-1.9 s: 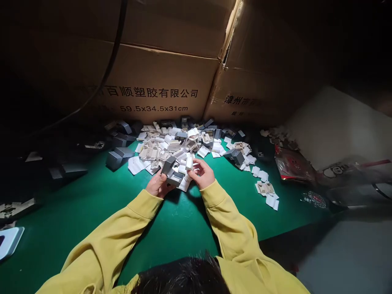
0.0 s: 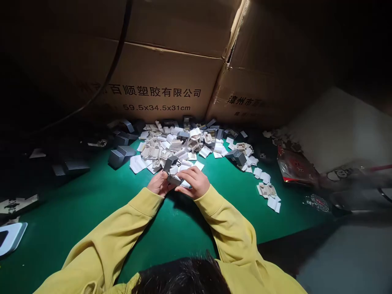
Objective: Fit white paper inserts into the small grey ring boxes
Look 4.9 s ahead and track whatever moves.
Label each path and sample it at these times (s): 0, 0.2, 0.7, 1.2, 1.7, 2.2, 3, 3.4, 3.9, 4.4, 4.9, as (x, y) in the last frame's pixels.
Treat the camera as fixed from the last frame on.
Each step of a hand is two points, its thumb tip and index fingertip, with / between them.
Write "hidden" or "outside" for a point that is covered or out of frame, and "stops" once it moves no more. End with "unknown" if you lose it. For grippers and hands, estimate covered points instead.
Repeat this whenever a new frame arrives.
left hand: (167, 170)/(174, 168) (168, 171)/(173, 170) (168, 171)/(174, 169) (174, 177)/(175, 165) (174, 176)/(177, 164) (176, 178)/(179, 166) (173, 176)/(178, 166) (169, 172)/(175, 169) stops
right hand: (173, 189)/(174, 177) (174, 188)/(173, 178) (171, 190)/(171, 180) (176, 180)/(179, 170) (181, 177)/(180, 171) (178, 183)/(174, 177) (176, 182)/(173, 179) (169, 192)/(171, 178) (174, 182)/(170, 177) (178, 181)/(173, 174) (180, 181)/(175, 173)

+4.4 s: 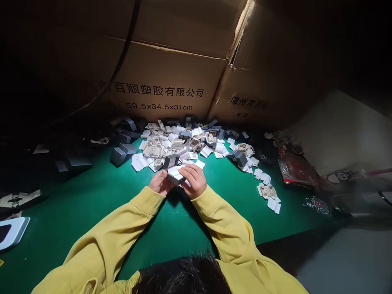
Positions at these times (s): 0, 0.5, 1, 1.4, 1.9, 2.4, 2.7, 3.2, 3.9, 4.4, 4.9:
grey ring box: (172, 171) (173, 171) (179, 172) (179, 172) (177, 171) (180, 171) (177, 172) (181, 174) (180, 170) (182, 177) (186, 178)
white folded paper insert: (176, 171) (176, 172) (183, 175) (182, 177) (181, 174) (182, 175) (180, 175) (181, 177) (181, 174) (184, 181) hidden
left hand: (166, 169)/(176, 166) (168, 170)/(176, 168) (174, 176)/(177, 161) (175, 177)/(178, 163) (173, 174)/(179, 162) (179, 176)/(180, 168) (179, 176)/(180, 177) (181, 178)/(184, 177) (169, 167)/(180, 175) (177, 178)/(179, 168) (182, 186)/(184, 170)
right hand: (180, 180)/(175, 173) (181, 180)/(176, 172) (186, 175)/(181, 170) (184, 174)/(181, 172) (187, 170)/(183, 170) (183, 172)/(185, 175) (182, 171)/(184, 173) (183, 173)/(184, 177) (183, 171)/(185, 170) (183, 176)/(182, 170) (180, 183)/(186, 189)

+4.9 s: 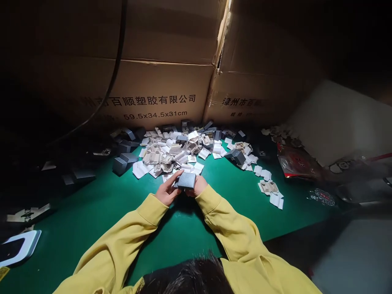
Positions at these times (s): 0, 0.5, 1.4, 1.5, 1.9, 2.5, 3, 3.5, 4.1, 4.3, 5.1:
grey ring box: (186, 181) (182, 173) (228, 175) (229, 175) (230, 167) (227, 170) stops
grey ring box: (124, 163) (124, 163) (124, 163) (124, 163) (124, 163) (124, 163) (121, 162) (132, 163) (182, 173) (186, 175) (188, 178)
white ring pad insert: hidden hidden hidden hidden hidden hidden hidden (197, 167) (203, 164) (188, 171) (187, 181)
left hand: (182, 190)/(183, 174) (180, 182)/(176, 168) (224, 182)/(226, 167) (226, 182)/(226, 167) (229, 171)/(226, 153) (127, 163)/(123, 179) (125, 159)/(115, 157) (111, 166)/(128, 156) (177, 169)/(186, 170) (180, 172)/(188, 172) (186, 175)/(188, 175)
right hand: (180, 187)/(186, 192) (176, 185)/(179, 168) (237, 178)/(236, 165) (241, 180)/(242, 163) (240, 173)/(234, 166) (210, 176)/(213, 189) (197, 169)/(204, 180) (199, 169)/(199, 170) (203, 162)/(203, 164) (189, 174)/(188, 175) (186, 179)/(187, 179)

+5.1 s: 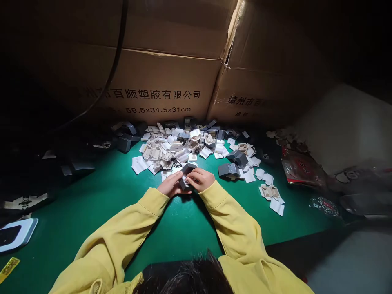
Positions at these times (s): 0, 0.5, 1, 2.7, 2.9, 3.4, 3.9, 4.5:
grey ring box: (187, 177) (187, 178) (186, 178) hidden (163, 167) (178, 171) (181, 174) (184, 176)
white ring pad insert: (186, 180) (185, 180) (184, 181) hidden (162, 169) (177, 173) (180, 174) (182, 176)
white folded paper insert: hidden hidden hidden (179, 171) (184, 169) (191, 167) (192, 170) (188, 169)
right hand: (185, 178)/(186, 177) (184, 177)/(186, 175) (182, 178)/(187, 177) (179, 174)/(176, 170) (187, 168)/(186, 168) (190, 165)/(193, 164) (191, 169)/(192, 165) (190, 168)/(190, 169)

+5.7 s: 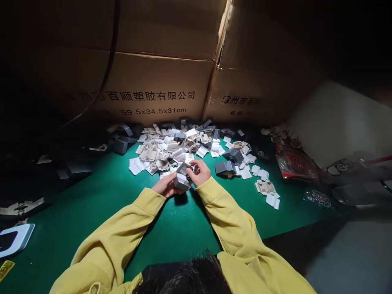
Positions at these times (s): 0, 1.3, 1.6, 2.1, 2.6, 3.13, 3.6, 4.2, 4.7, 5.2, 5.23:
grey ring box: (183, 176) (160, 166) (167, 166) (168, 165) (168, 166) (166, 166) (166, 166) (162, 166) (160, 166) stops
white ring pad insert: (181, 178) (160, 169) (167, 168) (168, 168) (168, 169) (166, 168) (166, 168) (162, 169) (160, 168) stops
white folded paper insert: (184, 169) (185, 169) (191, 163) (188, 164) (185, 168) (184, 169) (184, 169) (180, 172) stops
left hand: (179, 173)/(185, 172) (155, 164)/(167, 160) (160, 165)/(171, 160) (160, 164)/(171, 162) (161, 164)/(172, 162) (160, 164)/(172, 163) (160, 165)/(171, 159) (156, 164)/(167, 160) (155, 164)/(166, 158) stops
right hand: (187, 168)/(188, 165) (186, 173)/(191, 164) (196, 170)/(195, 159) (190, 169)/(189, 159) (190, 175)/(184, 163) (187, 173)/(187, 161) (191, 168)/(192, 163) (186, 171)/(188, 165) (187, 171)/(186, 167) stops

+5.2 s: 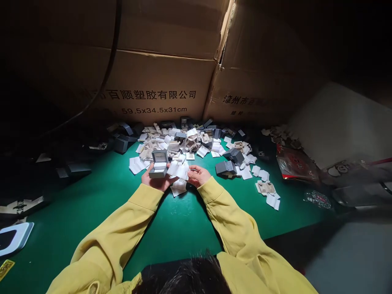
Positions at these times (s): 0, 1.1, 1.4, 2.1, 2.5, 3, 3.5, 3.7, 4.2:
grey ring box: (159, 164) (156, 166) (155, 165) (159, 166) (168, 166) (171, 167) stops
white ring pad insert: (159, 167) (156, 170) (155, 169) (159, 169) (167, 173) (171, 173) stops
left hand: (154, 163)/(164, 158) (152, 162)/(163, 157) (152, 162)/(161, 156) (154, 163)/(165, 159) (160, 163)/(171, 160) (162, 165)/(170, 162) (162, 165)/(170, 163) (164, 166)/(172, 163) (164, 165)/(173, 162)
right hand: (186, 172)/(188, 169) (184, 171)/(184, 167) (182, 175)/(179, 169) (184, 180)/(179, 169) (186, 177)/(182, 167) (186, 176)/(183, 164) (183, 176)/(182, 164) (183, 175)/(183, 163) (184, 174)/(185, 163)

